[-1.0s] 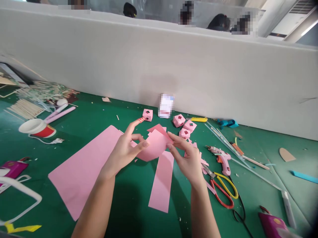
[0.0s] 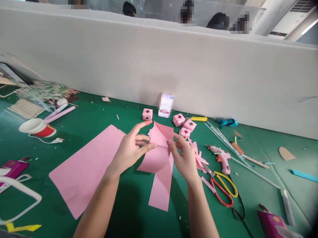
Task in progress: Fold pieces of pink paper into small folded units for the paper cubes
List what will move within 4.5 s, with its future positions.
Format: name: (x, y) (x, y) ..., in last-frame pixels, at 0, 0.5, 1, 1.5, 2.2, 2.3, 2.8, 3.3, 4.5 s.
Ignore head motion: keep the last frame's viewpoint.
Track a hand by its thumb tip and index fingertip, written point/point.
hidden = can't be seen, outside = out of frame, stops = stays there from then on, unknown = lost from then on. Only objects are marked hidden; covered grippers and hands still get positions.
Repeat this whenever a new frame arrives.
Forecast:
pink paper piece: (157, 147) (158, 149) (155, 145) (155, 152) (156, 160) (156, 158) (156, 157) (156, 151) (160, 152)
left hand: (157, 143)/(150, 123) (150, 137)/(148, 123) (154, 137)/(147, 124) (158, 141)/(153, 128) (159, 147)/(156, 128) (159, 148)/(156, 128) (158, 143)/(155, 127) (155, 143)/(157, 129) (156, 145)/(157, 127)
right hand: (168, 141)/(166, 134) (171, 148)/(160, 145) (172, 147)/(162, 143) (162, 146)/(161, 148) (164, 142)/(164, 144) (164, 142)/(164, 143) (162, 145)/(162, 147) (167, 147)/(165, 147) (166, 146)/(161, 148)

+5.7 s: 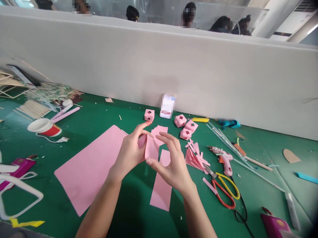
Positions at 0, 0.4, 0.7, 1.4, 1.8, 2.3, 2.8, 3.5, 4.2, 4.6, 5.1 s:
pink paper piece: (151, 147) (163, 149) (164, 159) (164, 159) (165, 160) (166, 160) (170, 164) (171, 166) (169, 164) stops
left hand: (151, 140)/(151, 123) (150, 143)/(152, 123) (156, 145)/(159, 134) (159, 148)/(160, 138) (159, 148)/(160, 138) (159, 148)/(159, 137) (153, 142)/(153, 132) (168, 159)/(174, 161) (171, 163)/(174, 155) (170, 162)/(169, 149) (169, 158)/(166, 146)
right hand: (148, 157)/(154, 137) (168, 145)/(168, 146) (168, 152)/(170, 154) (172, 154)/(171, 159) (173, 156)/(172, 161) (170, 160)/(174, 155) (176, 162)/(180, 157) (179, 159)/(178, 160) (173, 163)/(173, 165) (175, 163)/(175, 167) (177, 164)/(177, 168)

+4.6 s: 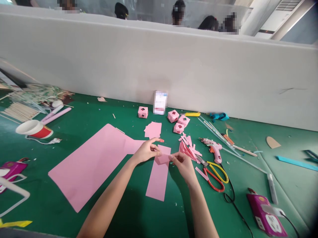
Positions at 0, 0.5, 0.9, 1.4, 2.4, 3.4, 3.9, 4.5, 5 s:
pink paper piece: (163, 157) (164, 156) (164, 157) (165, 159) (179, 154) (185, 151) (184, 151) hidden hidden
pink paper piece: (139, 145) (139, 145) (139, 145) (139, 145) (139, 145) (139, 145) (145, 147) (142, 148) (138, 154)
left hand: (164, 154)/(163, 142) (162, 151)/(160, 140) (162, 151)/(160, 141) (162, 153)/(162, 143) (161, 145)/(160, 142) (157, 141)/(157, 139) (144, 144)/(147, 132) (140, 153)/(141, 132) (140, 148)/(145, 135)
right hand: (169, 154)/(169, 158) (170, 155)/(170, 160) (173, 155)/(172, 159) (173, 158)/(173, 157) (189, 160)/(186, 160) (186, 154)/(190, 153) (182, 153)/(184, 147) (150, 149)/(152, 142) (147, 150)/(149, 140)

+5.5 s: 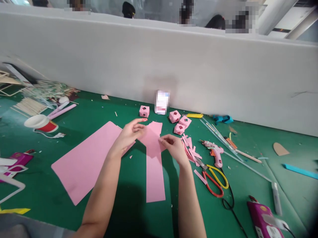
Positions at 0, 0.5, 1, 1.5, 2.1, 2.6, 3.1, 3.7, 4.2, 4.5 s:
pink paper piece: (151, 139) (154, 135) (159, 145) (154, 142) (149, 141) (153, 140) (153, 142) stops
left hand: (148, 129)/(147, 121) (147, 128)/(144, 122) (153, 136)/(151, 127) (152, 133)/(149, 124) (149, 134)/(149, 125) (156, 136)/(153, 125) (156, 138)/(154, 125) (157, 137)/(152, 125) (156, 137)/(152, 126) (157, 137)/(153, 127)
right hand: (158, 139)/(159, 141) (163, 135)/(163, 136) (164, 134)/(164, 133) (165, 134)/(163, 130) (153, 145)/(155, 135) (157, 137)/(157, 142) (161, 136)/(160, 139) (161, 136)/(161, 140) (164, 135)/(162, 137) (167, 135)/(166, 138)

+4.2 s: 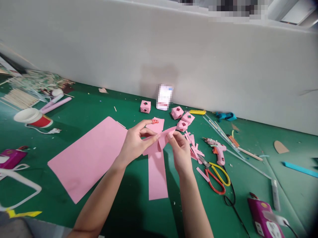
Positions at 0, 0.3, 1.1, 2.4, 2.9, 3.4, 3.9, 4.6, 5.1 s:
pink paper piece: (159, 141) (161, 142) (161, 143) (162, 144) (161, 146) (169, 145) (173, 146) (179, 147) (177, 149)
left hand: (160, 136)/(156, 123) (162, 136)/(157, 125) (162, 136)/(157, 126) (161, 139)/(158, 129) (161, 140)/(157, 127) (166, 142)/(165, 131) (170, 142)/(167, 131) (176, 146)/(170, 133) (175, 144)/(167, 131)
right hand: (169, 134)/(167, 136) (172, 133)/(170, 136) (177, 133)/(174, 134) (181, 136)/(180, 139) (179, 135)/(174, 138) (183, 133)/(178, 137) (190, 135)/(184, 135) (196, 137)/(187, 145) (200, 136)/(187, 145)

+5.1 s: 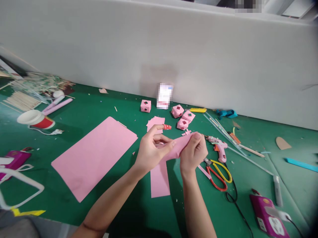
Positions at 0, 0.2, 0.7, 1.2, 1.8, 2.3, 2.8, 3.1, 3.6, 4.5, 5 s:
pink paper piece: (178, 147) (173, 142) (169, 147) (157, 142) (156, 144) (156, 144) (157, 143) (157, 143) (156, 140) (159, 145) (153, 137)
left hand: (176, 142)/(168, 129) (172, 137)/(163, 126) (169, 140)/(164, 128) (162, 131)/(156, 119) (163, 132)/(157, 119) (164, 137)/(158, 119) (165, 137)/(159, 120) (165, 135)/(158, 118) (155, 128)/(146, 113) (163, 133)/(155, 117) (156, 129)/(150, 115)
right hand: (201, 133)/(188, 143) (201, 133)/(182, 142) (183, 133)/(179, 141) (167, 137)/(166, 143) (163, 139)/(163, 143) (164, 140)/(163, 144) (165, 141)/(164, 144) (165, 140)/(163, 143) (170, 141)/(168, 143) (170, 139)/(167, 141) unknown

